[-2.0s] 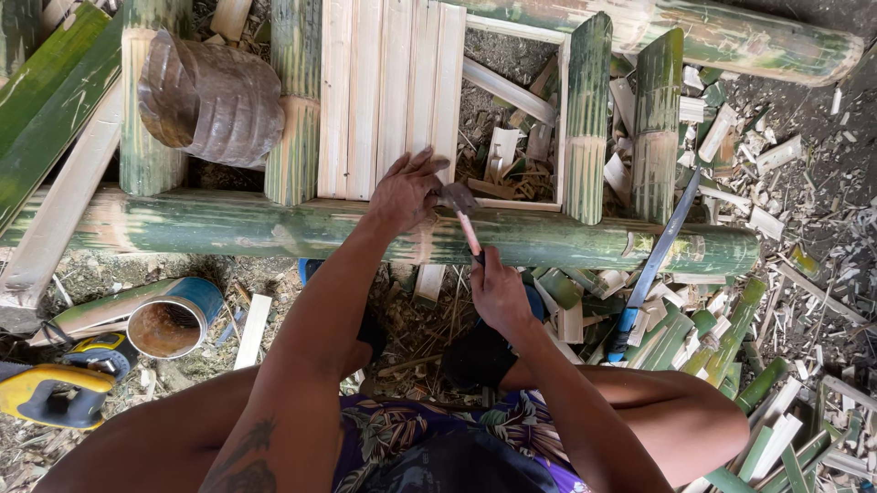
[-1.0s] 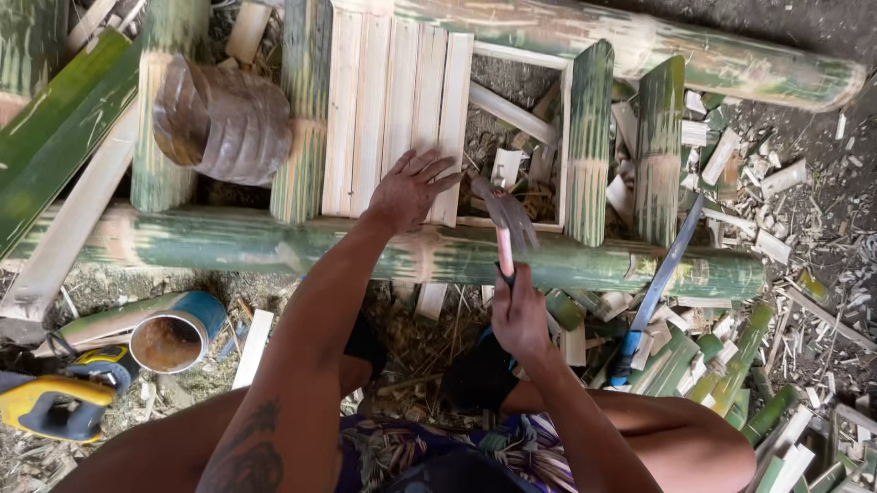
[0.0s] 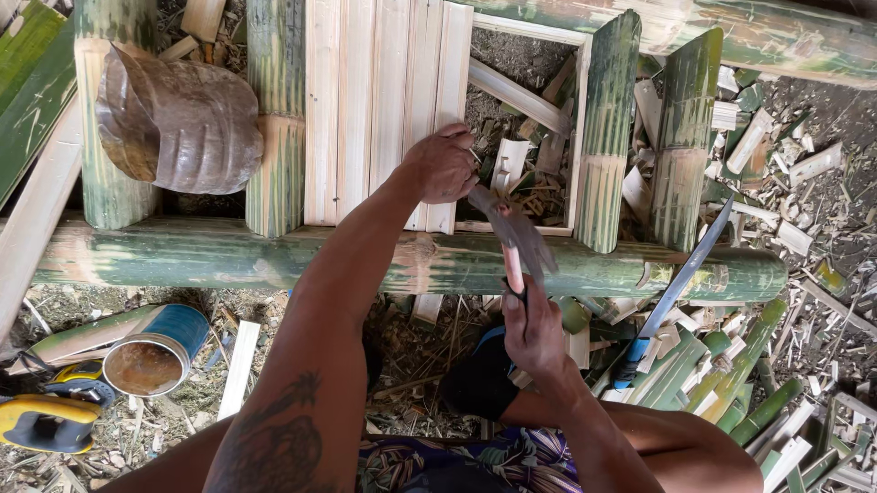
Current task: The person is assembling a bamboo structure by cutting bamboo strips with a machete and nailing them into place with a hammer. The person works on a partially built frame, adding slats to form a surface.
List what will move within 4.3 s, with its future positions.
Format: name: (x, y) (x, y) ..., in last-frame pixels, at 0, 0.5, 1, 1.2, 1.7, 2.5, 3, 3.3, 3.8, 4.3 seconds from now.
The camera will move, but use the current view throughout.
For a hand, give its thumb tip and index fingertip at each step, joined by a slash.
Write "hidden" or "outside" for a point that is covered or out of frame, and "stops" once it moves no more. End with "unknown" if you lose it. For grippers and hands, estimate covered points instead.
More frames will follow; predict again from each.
claw hammer: (517, 283) (512, 304) (483, 270) (452, 246) (341, 192) (340, 203) (387, 212) (488, 146) (503, 89) (488, 73)
left hand: (472, 183)/(439, 186) (475, 184)/(442, 185) (472, 175)/(449, 181) (396, 131)/(415, 113) (201, 102)/(206, 101) (170, 121)/(160, 119) (275, 71)/(264, 54) (425, 52)/(429, 38) (453, 26)/(451, 22) (465, 132)/(441, 72)
right hand: (514, 297)/(517, 276) (503, 308)/(507, 285) (481, 289)/(493, 279) (448, 264)/(454, 257) (340, 211)/(349, 213) (333, 219)/(349, 223) (382, 228)/(384, 225) (488, 161)/(482, 164) (497, 98)/(499, 104) (487, 91)/(486, 92)

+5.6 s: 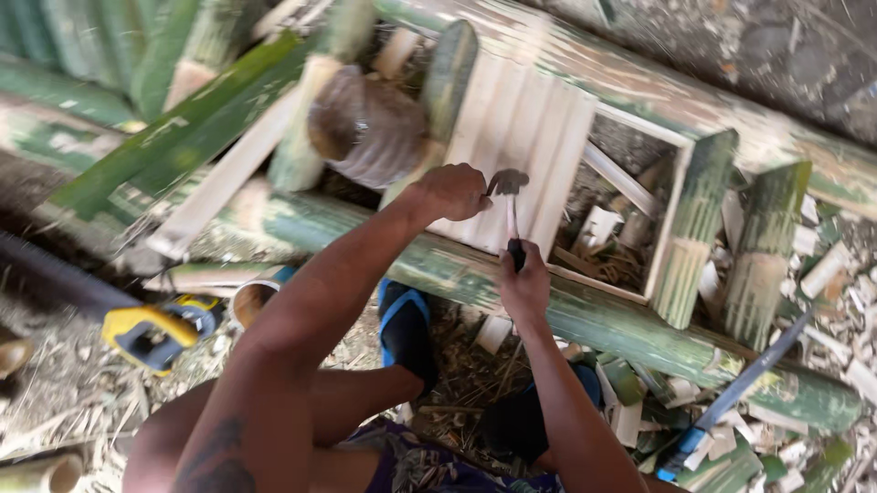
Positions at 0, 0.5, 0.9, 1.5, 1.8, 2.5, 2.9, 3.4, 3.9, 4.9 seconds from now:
claw hammer: (514, 236) (464, 249) stops
blue-handled machete: (740, 388) (740, 388) (740, 388) (740, 388) (740, 388) (740, 388) (740, 388) (740, 388) (740, 388) (732, 417)
bamboo slat, pale inside and green outside: (230, 175) (256, 167) (229, 141) (500, 191) (565, 234) (576, 215) (574, 212) (573, 219) (587, 215) (601, 338)
left hand: (487, 199)/(477, 200) (260, 195)/(250, 182) (252, 193)/(210, 177) (505, 251)/(501, 226) (554, 252)/(540, 238) (556, 256)/(594, 244) (530, 280)/(575, 264) (531, 285)/(568, 267) (551, 299)/(578, 267) (670, 384)/(637, 336)
right hand: (507, 253)/(518, 244) (404, 264)/(406, 247) (381, 283)/(381, 269) (507, 274)/(516, 265) (555, 287)/(558, 282) (557, 276)/(565, 269) (555, 282)/(561, 286) (554, 284)/(556, 286) (580, 305)/(579, 304) (677, 445)/(690, 437)

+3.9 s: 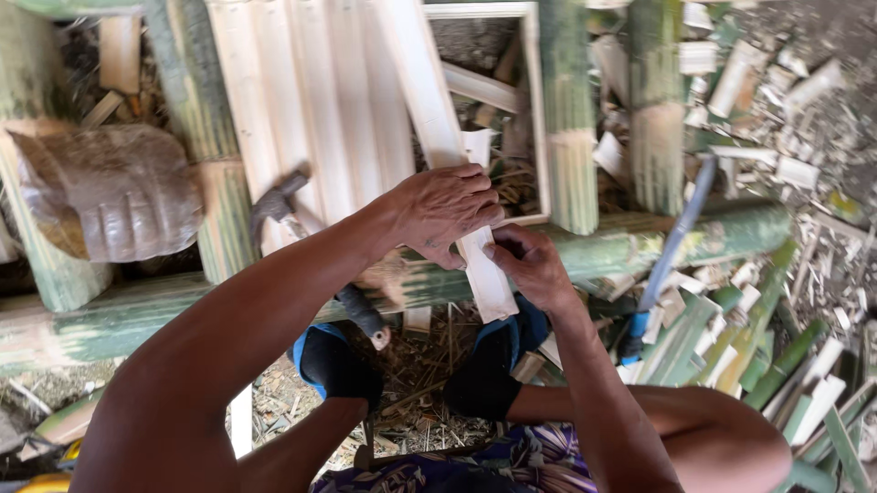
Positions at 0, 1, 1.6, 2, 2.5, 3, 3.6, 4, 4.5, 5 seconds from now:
blue-handled machete: (670, 253) (665, 275) (646, 265) (658, 262) (696, 263) (682, 254) (704, 223) (681, 235) (663, 245) (680, 244)
bamboo slat, pale inside and green outside: (445, 151) (532, 269) (545, 273) (567, 289) (613, 311) (609, 325) (631, 290) (603, 316) (592, 280) (474, 197)
left hand: (455, 260)/(472, 206) (618, 276)/(571, 239) (626, 281)/(582, 243) (565, 307)/(546, 270) (601, 338)/(583, 323) (611, 331)/(598, 309) (601, 331)/(601, 307) (610, 319)/(611, 309) (578, 303)/(562, 273) (474, 218)/(465, 219)
right hand: (488, 251)/(488, 248) (647, 333)/(658, 317) (637, 323)/(648, 319) (651, 316)/(661, 317) (685, 308)/(700, 309) (681, 304)/(708, 295) (690, 296)/(703, 297) (675, 291)/(695, 282) (632, 320)/(654, 311) (483, 279)/(483, 261)

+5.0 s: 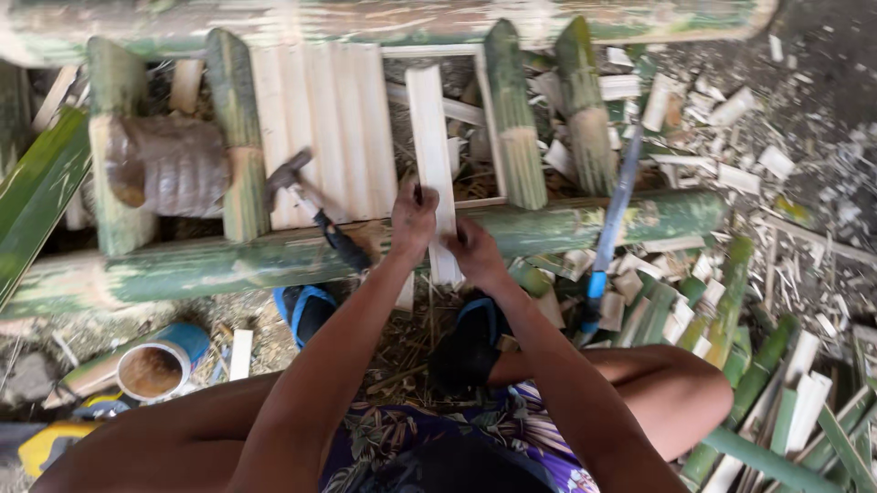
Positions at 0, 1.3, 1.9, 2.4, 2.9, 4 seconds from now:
claw hammer: (321, 216) (321, 216) (321, 216) (294, 210) (301, 209) (464, 241)
bamboo slat, pale inside and green outside: (434, 171) (411, 133) (409, 126) stops
left hand: (435, 187)/(430, 191) (379, 218)/(382, 218) (315, 195)/(325, 186) (200, 181)/(208, 176) (180, 163)/(186, 161) (414, 206)/(415, 207)
right hand: (446, 237)/(447, 225) (413, 177)/(428, 178) (391, 169)/(402, 153) (314, 216)/(319, 199) (322, 219)/(327, 203) (473, 256)/(473, 245)

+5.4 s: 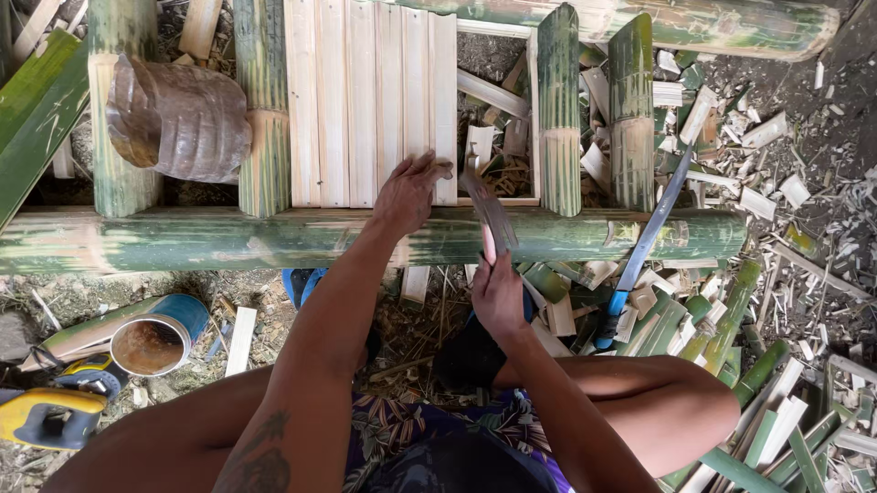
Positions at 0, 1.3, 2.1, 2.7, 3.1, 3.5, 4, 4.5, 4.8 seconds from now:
claw hammer: (491, 257) (328, 190) (344, 195) (477, 130) (493, 83) (491, 78) (492, 78) (477, 68) (458, 144)
left hand: (425, 187)/(448, 167) (203, 121)/(202, 127) (177, 114)/(172, 111) (402, 56)/(406, 47) (444, 40)/(442, 34) (461, 81)/(457, 70) (472, 120)/(465, 119) (474, 119)/(470, 106) (421, 207)/(435, 184)
right hand: (479, 255)/(492, 245) (330, 200)/(335, 201) (338, 201)/(343, 201) (475, 139)/(474, 144) (492, 94)/(494, 90) (489, 87)/(491, 88) (484, 75)/(486, 72) (477, 76)/(480, 83) (455, 157)/(459, 150)

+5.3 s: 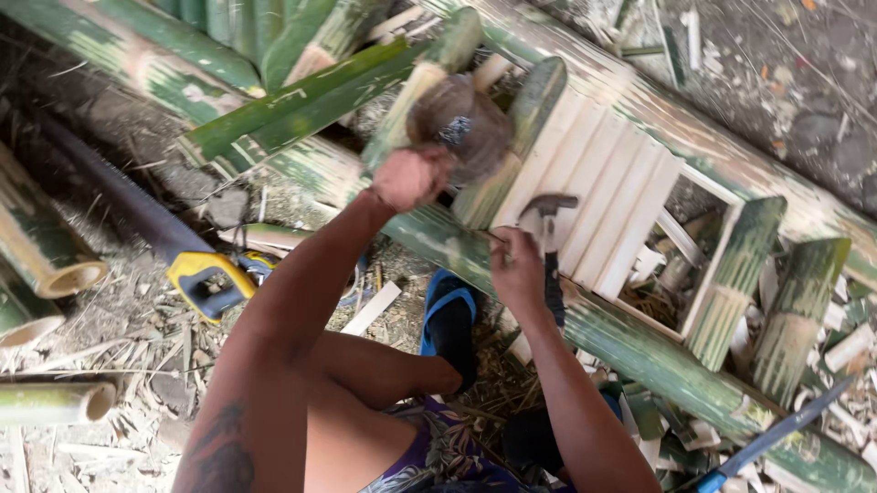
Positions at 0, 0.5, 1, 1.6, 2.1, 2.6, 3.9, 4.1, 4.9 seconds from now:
bamboo slat, pale inside and green outside: (299, 99) (314, 112) (341, 107) (369, 106) (503, 139) (641, 269) (630, 264) (629, 266) (647, 277)
dark green bamboo strip: (323, 115) (323, 115) (340, 121) (371, 131) stops
left hand: (437, 180)/(454, 164) (300, 150)/(294, 114) (307, 140)/(299, 163) (359, 172)/(317, 157) (491, 224)/(474, 206) (573, 268)/(589, 256) (603, 295)/(644, 292) (599, 300)/(641, 295) (622, 314)/(671, 306)
right hand: (497, 245)/(501, 232) (452, 252)/(453, 245) (454, 255)/(454, 247) (472, 265)/(468, 258) (513, 213)/(517, 207) (612, 333)/(631, 322) (623, 305)/(634, 306) (622, 307)/(633, 308) (645, 320)/(645, 320)

